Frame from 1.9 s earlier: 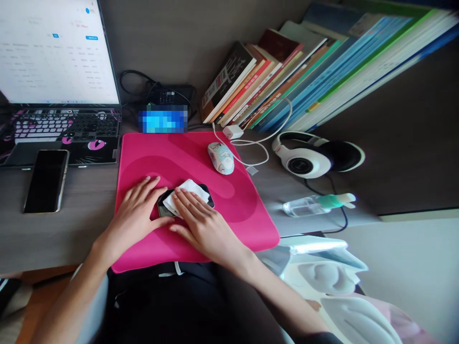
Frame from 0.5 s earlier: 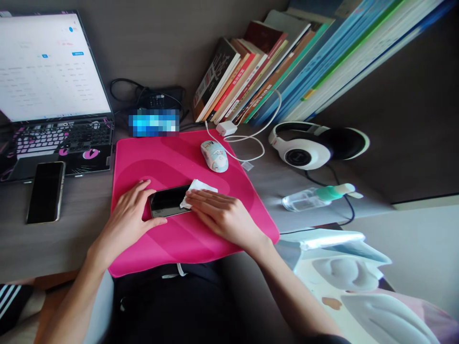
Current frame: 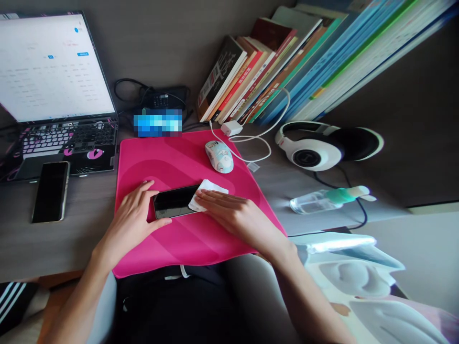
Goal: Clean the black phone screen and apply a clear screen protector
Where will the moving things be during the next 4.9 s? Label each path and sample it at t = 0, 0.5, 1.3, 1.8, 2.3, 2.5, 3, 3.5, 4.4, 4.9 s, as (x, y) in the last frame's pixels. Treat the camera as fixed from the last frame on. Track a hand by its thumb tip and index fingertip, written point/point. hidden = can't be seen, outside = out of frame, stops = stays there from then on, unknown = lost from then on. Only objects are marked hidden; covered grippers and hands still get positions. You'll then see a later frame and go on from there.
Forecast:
white cleaning wipe: (207, 194) (228, 178) (224, 196) (238, 191) stops
left hand: (168, 219)/(160, 193) (169, 219)/(160, 192) (169, 218)/(166, 183) (162, 212)/(172, 197) (160, 213)/(171, 197) stops
right hand: (210, 211)/(191, 202) (238, 186)/(221, 177) (222, 192)/(212, 179) (193, 212)/(188, 186) stops

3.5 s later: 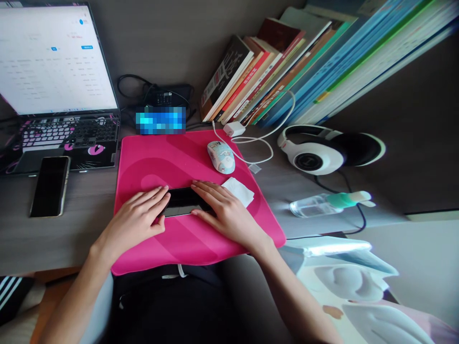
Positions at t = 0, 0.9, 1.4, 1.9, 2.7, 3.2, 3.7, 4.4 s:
white cleaning wipe: (239, 192) (239, 192) (239, 192) (239, 192) (239, 192) (239, 192) (225, 187) (190, 202)
left hand: (158, 213)/(174, 196) (158, 213)/(175, 196) (158, 213)/(174, 196) (158, 213)/(173, 196) (157, 212)/(167, 198) (162, 213)/(166, 197) (168, 217)/(165, 189) (167, 215)/(161, 190)
right hand: (193, 211)/(187, 185) (194, 211)/(187, 185) (193, 211)/(187, 185) (193, 211)/(188, 185) (194, 210)/(190, 184) (208, 205)/(207, 178) (241, 197)/(225, 186) (182, 232)/(187, 193)

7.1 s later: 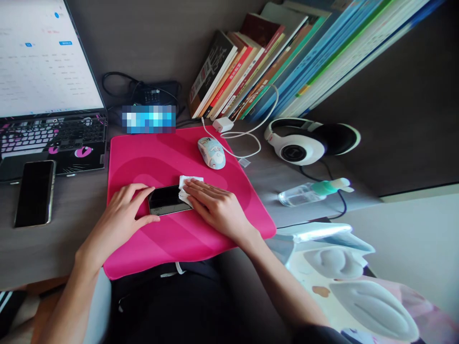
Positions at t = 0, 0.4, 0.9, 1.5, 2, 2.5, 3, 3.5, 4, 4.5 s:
white cleaning wipe: (189, 188) (188, 189) (188, 188) (188, 188) (188, 188) (195, 204) (190, 197) stops
right hand: (191, 198)/(180, 189) (191, 199)/(179, 189) (190, 199)/(179, 188) (191, 199)/(179, 189) (190, 199)/(180, 187) (192, 225)/(185, 201) (185, 217)/(184, 189) (188, 214)/(185, 190) (188, 213)/(186, 190) (190, 211)/(185, 190)

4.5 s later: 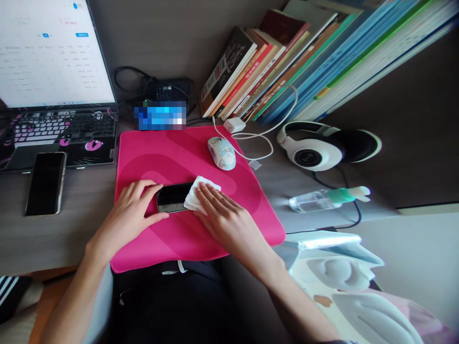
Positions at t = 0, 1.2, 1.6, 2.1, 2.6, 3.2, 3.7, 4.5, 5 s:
white cleaning wipe: (199, 194) (201, 200) (197, 193) (194, 190) (185, 194) (171, 196) (158, 194) (197, 199) (230, 186)
left hand: (165, 213)/(164, 186) (166, 213)/(165, 186) (166, 213)/(165, 186) (166, 213)/(165, 187) (165, 213)/(164, 188) (159, 211)/(164, 187) (156, 208)/(157, 187) (165, 212)/(163, 186) (164, 210)/(165, 180)
right hand: (198, 210)/(194, 188) (205, 215)/(194, 196) (192, 214)/(192, 186) (189, 214)/(188, 184) (180, 223)/(178, 188) (166, 223)/(166, 193) (149, 226)/(151, 195) (203, 214)/(186, 203) (231, 190)/(214, 168)

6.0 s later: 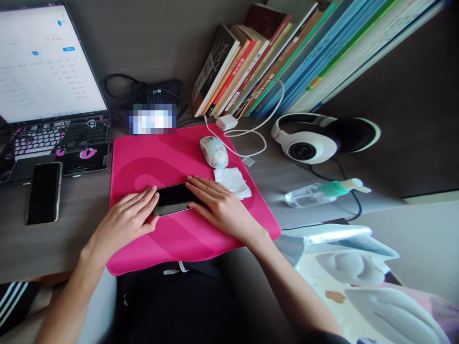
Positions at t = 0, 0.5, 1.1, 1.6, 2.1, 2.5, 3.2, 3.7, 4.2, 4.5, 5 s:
white cleaning wipe: (233, 183) (233, 183) (233, 183) (233, 183) (233, 183) (233, 183) (202, 196) (200, 204) (189, 196) (180, 194) (169, 205)
clear screen protector: hidden (177, 199) (176, 198) (176, 193) (165, 170) (155, 168) stops
left hand: (152, 214)/(164, 197) (152, 215)/(163, 199) (151, 214)/(160, 198) (154, 212)/(164, 195) (143, 174)/(151, 177) (135, 175)/(135, 162) (160, 215)/(156, 190) stops
right hand: (191, 204)/(182, 184) (191, 204)/(183, 185) (191, 205)/(182, 185) (190, 199)/(186, 175) (196, 193)/(199, 162) (218, 192)/(216, 174) (191, 224)/(190, 192) (190, 235)/(192, 200) (175, 230)/(177, 194) (170, 229)/(172, 197) (157, 241)/(158, 207)

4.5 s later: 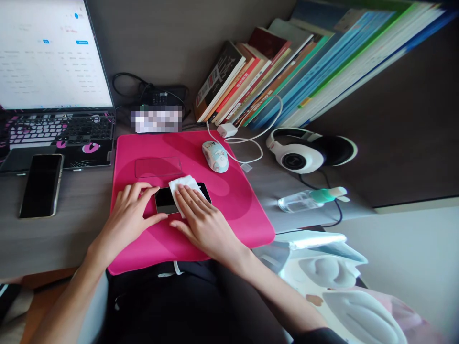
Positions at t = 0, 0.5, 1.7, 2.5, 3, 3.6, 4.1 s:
white cleaning wipe: (185, 192) (174, 202) (178, 199) (242, 183) stops
clear screen protector: (158, 167) (158, 167) (158, 167) (158, 167) (159, 162) (164, 155) (181, 206)
left hand: (164, 212)/(161, 188) (161, 213)/(158, 190) (160, 211)/(161, 186) (151, 186)/(149, 159) (152, 174)/(157, 157) (143, 150)/(151, 152) (156, 191)/(166, 194)
right hand: (173, 226)/(176, 195) (160, 237)/(162, 203) (191, 218)/(170, 209) (210, 184)/(200, 168) (207, 188)/(196, 173) (202, 192)/(200, 163) (197, 225)/(202, 171)

